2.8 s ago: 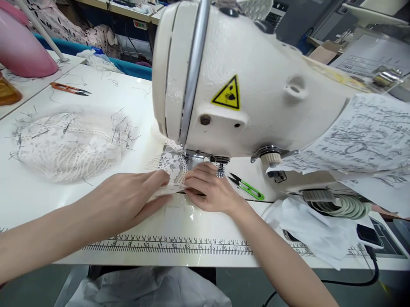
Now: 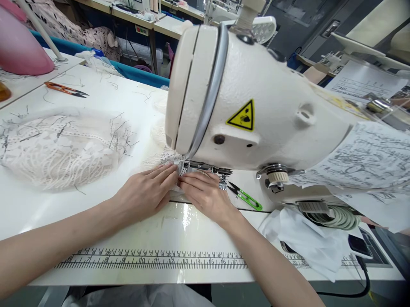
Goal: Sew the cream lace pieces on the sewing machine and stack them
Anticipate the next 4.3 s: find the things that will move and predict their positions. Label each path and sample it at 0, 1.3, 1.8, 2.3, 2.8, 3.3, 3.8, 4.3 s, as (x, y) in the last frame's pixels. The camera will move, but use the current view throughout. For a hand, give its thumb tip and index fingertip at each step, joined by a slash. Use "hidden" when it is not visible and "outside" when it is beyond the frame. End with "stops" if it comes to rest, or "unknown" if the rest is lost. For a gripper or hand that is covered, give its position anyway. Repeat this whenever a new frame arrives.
left hand: (170, 187)/(180, 175) (171, 186)/(184, 174) (166, 185)/(178, 178) (167, 184)/(183, 175) (162, 184)/(181, 175) (169, 186)/(183, 173) (171, 188)/(183, 173) (173, 186)/(183, 173)
right hand: (185, 185)/(177, 188) (191, 177)/(183, 177) (190, 180)/(180, 180) (182, 182)/(178, 184) (182, 184)/(176, 188) (190, 181)/(180, 185) (190, 181)/(183, 181) (194, 175)/(187, 174)

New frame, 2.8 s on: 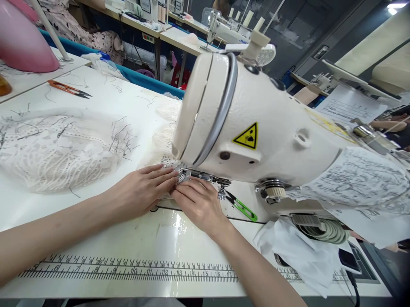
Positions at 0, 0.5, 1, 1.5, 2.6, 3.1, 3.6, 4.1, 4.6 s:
cream lace piece: (163, 164) (163, 163) (165, 163) (165, 162) (165, 159) (165, 156) stops
left hand: (160, 190)/(179, 181) (167, 193)/(181, 180) (169, 195)/(181, 179) (171, 193)/(182, 180) (165, 189)/(182, 181) (166, 187)/(181, 179) (169, 189)/(181, 179) stops
right hand: (181, 191)/(173, 195) (188, 188)/(178, 191) (188, 188)/(181, 188) (193, 183)/(185, 181) (183, 189)/(176, 192) (183, 188)/(176, 191) (189, 187)/(180, 189) (180, 192)/(180, 187) (184, 192)/(184, 183)

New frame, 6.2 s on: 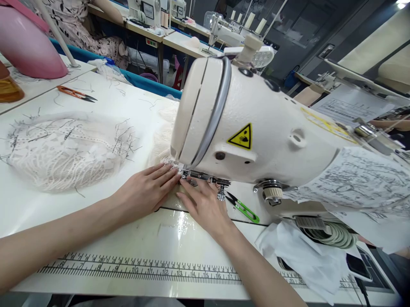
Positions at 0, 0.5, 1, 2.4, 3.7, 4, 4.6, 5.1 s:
cream lace piece: (67, 153) (67, 153) (67, 153) (168, 228) (163, 199) (163, 197) (159, 191) (169, 182)
left hand: (171, 190)/(181, 177) (171, 189)/(180, 176) (173, 188)/(181, 174) (160, 226)/(179, 217) (176, 191)/(183, 178) (177, 191)/(182, 178) (134, 227)/(150, 219) (168, 190)/(169, 196)
right hand: (179, 192)/(181, 181) (185, 190)/(186, 181) (193, 182)/(195, 183) (192, 199)/(174, 199) (197, 191)/(184, 183) (196, 191)/(184, 183) (190, 202)/(177, 198) (189, 196)/(181, 187)

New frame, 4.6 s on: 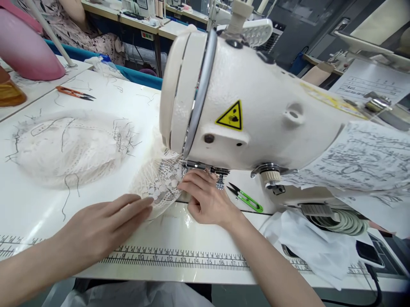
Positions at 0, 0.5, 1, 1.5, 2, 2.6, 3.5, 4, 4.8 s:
cream lace piece: (160, 183) (169, 174) (170, 174) (171, 174) (171, 173) (169, 170) (169, 162) (167, 161) (170, 163)
left hand: (136, 217)/(152, 209) (168, 181)/(170, 187) (172, 186)/(184, 175) (172, 187)/(185, 174) (175, 184)/(186, 173) (163, 180)/(183, 176) (169, 181)/(180, 171) (174, 184)/(179, 169) (175, 185)/(180, 171)
right hand: (191, 193)/(178, 189) (190, 187)/(182, 179) (188, 186)/(180, 186) (193, 184)/(183, 184) (191, 182)/(184, 180) (187, 182)/(179, 183) (183, 181)/(176, 184) (187, 181)/(181, 182) (192, 179)/(184, 174)

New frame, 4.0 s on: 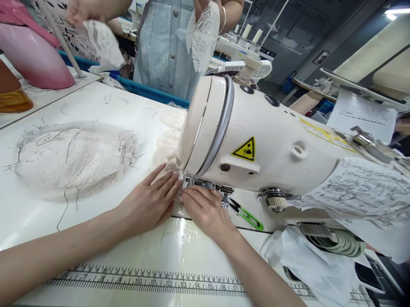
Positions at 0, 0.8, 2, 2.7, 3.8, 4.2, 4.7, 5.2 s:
cream lace piece: (169, 175) (172, 176) (168, 192) (166, 192) (167, 195) stops
left hand: (176, 200)/(181, 184) (177, 201)/(182, 185) (183, 178)/(178, 180) (180, 173)/(173, 180) (181, 178)/(175, 180) (181, 176)/(177, 178) (171, 178)/(176, 184) (179, 182)/(176, 184)
right hand: (189, 197)/(183, 198) (194, 194)/(186, 189) (193, 195)/(188, 192) stops

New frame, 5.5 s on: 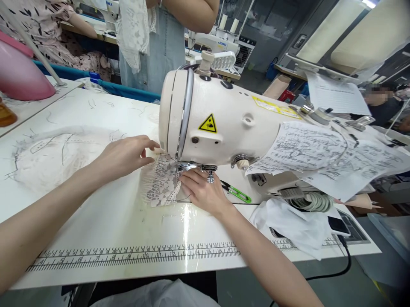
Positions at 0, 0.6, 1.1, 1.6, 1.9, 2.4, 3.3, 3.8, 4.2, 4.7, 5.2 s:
cream lace piece: (161, 182) (165, 178) (167, 174) (167, 173) (168, 173) (166, 172) (163, 171) (164, 169) stops
left hand: (154, 155)/(153, 155) (155, 201)/(166, 197) (166, 197)/(171, 197) (172, 191)/(181, 181) (172, 197)/(181, 179) (166, 186)/(179, 178) (165, 186)/(178, 174) (169, 187)/(178, 179) (168, 190)/(179, 185) (166, 191)/(180, 178) (169, 190)/(180, 178)
right hand: (186, 182)/(180, 179) (177, 199)/(174, 196) (178, 199)/(175, 199) (186, 188)/(179, 189) (186, 188)/(178, 189) (182, 186)/(176, 191) (184, 185)/(175, 187) (178, 190)/(174, 187) (179, 188)/(174, 193) (181, 188)/(174, 194) (184, 186)/(177, 190)

